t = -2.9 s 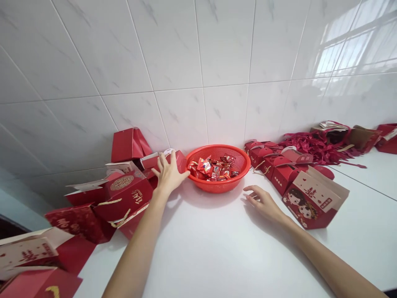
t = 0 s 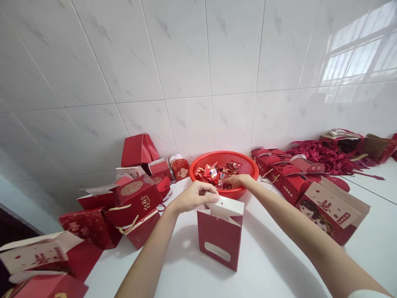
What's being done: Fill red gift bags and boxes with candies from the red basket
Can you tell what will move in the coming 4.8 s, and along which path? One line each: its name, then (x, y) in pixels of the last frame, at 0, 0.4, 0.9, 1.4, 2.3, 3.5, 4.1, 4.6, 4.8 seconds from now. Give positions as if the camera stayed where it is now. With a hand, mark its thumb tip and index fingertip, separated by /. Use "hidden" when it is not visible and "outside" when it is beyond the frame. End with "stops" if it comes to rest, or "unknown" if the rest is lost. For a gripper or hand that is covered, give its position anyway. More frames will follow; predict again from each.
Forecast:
red gift bag with oval window: (220, 234) (229, 222) (229, 225) stops
left hand: (222, 199)/(220, 203) (225, 190)/(222, 194) (219, 176)/(219, 180) (219, 197)/(227, 188) (226, 177)/(228, 172) (220, 163)/(217, 174) (228, 197)/(230, 197) (226, 197)/(222, 198) (228, 192)/(222, 192)
right hand: (229, 191)/(224, 185) (228, 189)/(225, 186) (223, 173)/(227, 167) (226, 174)/(229, 168) (231, 172)/(230, 164) (231, 166)/(231, 162) (236, 164)/(236, 159) (237, 160)/(234, 158) (235, 160)/(234, 159)

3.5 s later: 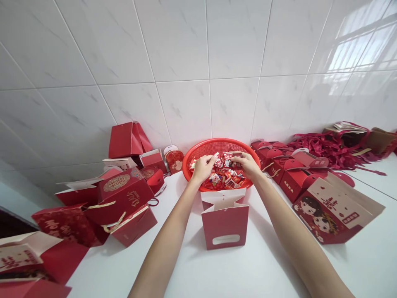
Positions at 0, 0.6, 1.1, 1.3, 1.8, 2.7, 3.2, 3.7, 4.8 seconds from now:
handful of red wrapped candies: (232, 158) (238, 158) (237, 158) (237, 159) (234, 159) (234, 153) (247, 152) (240, 176) (237, 177)
left hand: (217, 155)/(213, 166) (224, 191)/(226, 191) (222, 191)/(219, 192) (225, 186)/(218, 186) (224, 163)/(218, 169) (211, 144)/(211, 155) (206, 149)/(212, 154) (221, 201)/(220, 207) (224, 212)/(222, 199)
right hand: (229, 159)/(229, 154) (235, 156)/(235, 151) (236, 152)/(233, 150) (234, 152)/(232, 150) (228, 157)/(229, 155) (227, 152)/(228, 148) (236, 155)/(235, 146) (235, 179)/(226, 173) (223, 176)/(215, 182)

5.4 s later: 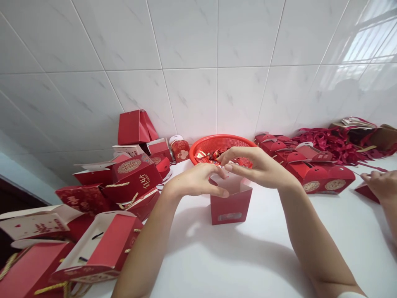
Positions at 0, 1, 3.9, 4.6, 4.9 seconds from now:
red gift bag with oval window: (231, 202) (233, 198) (332, 201) stops
small red gift box with rope handle: (136, 177) (136, 177) (152, 164) (215, 205) (228, 209)
left hand: (229, 194)/(229, 181) (229, 180)/(231, 184) (88, 144)/(103, 139) (201, 194)/(211, 188) (222, 203)/(220, 189)
right hand: (225, 165)/(223, 168) (245, 182)/(240, 178) (142, 175)/(155, 150) (221, 194)/(222, 178) (233, 190)/(230, 180)

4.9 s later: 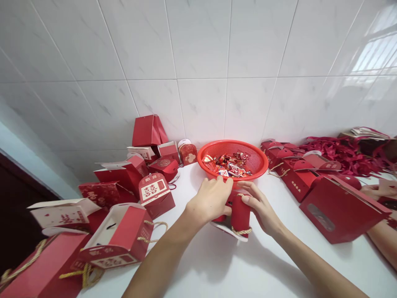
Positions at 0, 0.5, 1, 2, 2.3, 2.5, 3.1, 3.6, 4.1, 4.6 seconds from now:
small red gift box with rope handle: (234, 214) (236, 206) (234, 213) (218, 211) (221, 212) (221, 212) (217, 211) (218, 210) (226, 206) (226, 206)
left hand: (229, 207)/(227, 193) (228, 195)/(240, 183) (224, 182)/(235, 186) (213, 205)/(217, 186) (212, 215)/(221, 188) (213, 216)/(222, 186) (201, 209)/(214, 185) (199, 211)/(210, 183) (209, 207)/(210, 190) (221, 171)/(220, 169)
right hand: (240, 195)/(237, 186) (244, 193)/(239, 184) (239, 207)/(234, 193) (234, 226)/(222, 205) (228, 217)/(228, 211) (232, 219)/(226, 206) (223, 226)/(229, 193) (225, 222)/(235, 195) (234, 215)/(242, 189) (237, 170)/(236, 162)

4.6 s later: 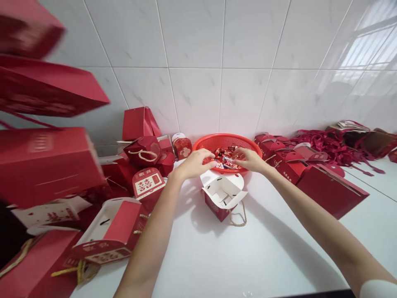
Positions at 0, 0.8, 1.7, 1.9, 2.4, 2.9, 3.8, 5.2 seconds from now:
left hand: (216, 163)/(216, 161) (222, 169)/(219, 175) (222, 168)/(221, 172) (222, 168)/(220, 173) (230, 168)/(227, 147) (229, 152)/(229, 154) (225, 156)/(229, 148) (223, 155)/(224, 145)
right hand: (232, 162)/(230, 155) (228, 170)/(221, 166) (225, 148)/(235, 152) (225, 149)/(234, 152) (224, 151)/(225, 157) (226, 144)/(228, 151) (230, 143)/(230, 146) (235, 169)/(233, 164)

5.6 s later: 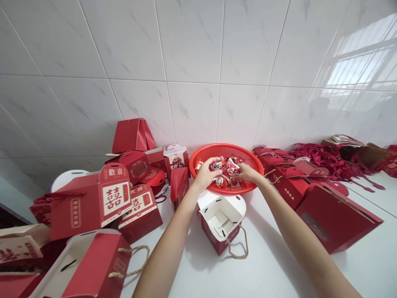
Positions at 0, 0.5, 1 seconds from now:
right hand: (233, 180)/(232, 175) (234, 169)/(235, 170) (237, 189)/(234, 184)

